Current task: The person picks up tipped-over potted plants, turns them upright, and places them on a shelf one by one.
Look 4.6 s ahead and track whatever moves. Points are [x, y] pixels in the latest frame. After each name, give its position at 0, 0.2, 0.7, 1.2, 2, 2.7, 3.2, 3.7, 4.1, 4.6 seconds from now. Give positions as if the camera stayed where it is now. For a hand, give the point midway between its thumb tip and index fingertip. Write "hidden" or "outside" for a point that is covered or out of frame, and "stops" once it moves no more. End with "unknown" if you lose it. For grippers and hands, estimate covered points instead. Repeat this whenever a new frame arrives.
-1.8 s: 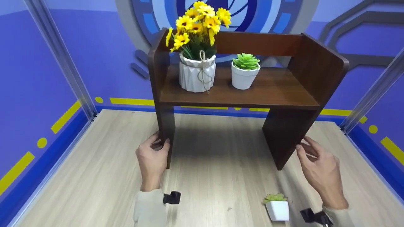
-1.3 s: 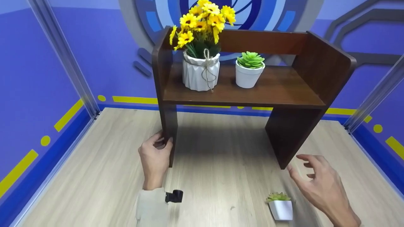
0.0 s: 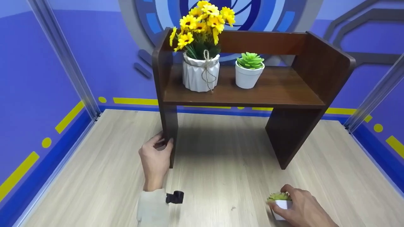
pale green succulent in square white pot: [280, 207] [281, 207] [283, 207] [284, 198] [286, 186] [289, 173] [293, 165] [295, 158] [297, 152] [299, 144]
right hand: [275, 201] [276, 202] [280, 203] [279, 193] [279, 182] [287, 170] [290, 163] [293, 156] [296, 149] [299, 141]

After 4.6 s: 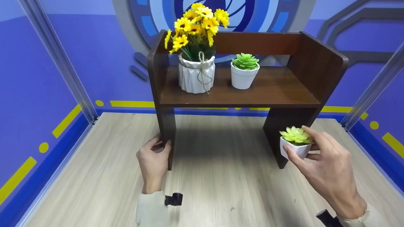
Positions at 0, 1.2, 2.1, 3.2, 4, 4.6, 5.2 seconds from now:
pale green succulent in square white pot: [295, 143] [297, 128] [295, 121] [295, 103] [293, 92] [290, 85] [289, 81]
right hand: [295, 140] [299, 126] [297, 119] [298, 101] [296, 89] [293, 82] [292, 77]

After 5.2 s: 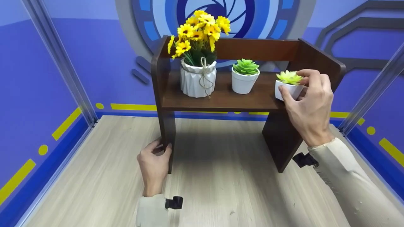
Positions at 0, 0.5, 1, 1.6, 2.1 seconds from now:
pale green succulent in square white pot: [288, 86] [287, 84] [285, 81] stops
right hand: [291, 82] [288, 81] [281, 79] [280, 79] [285, 82]

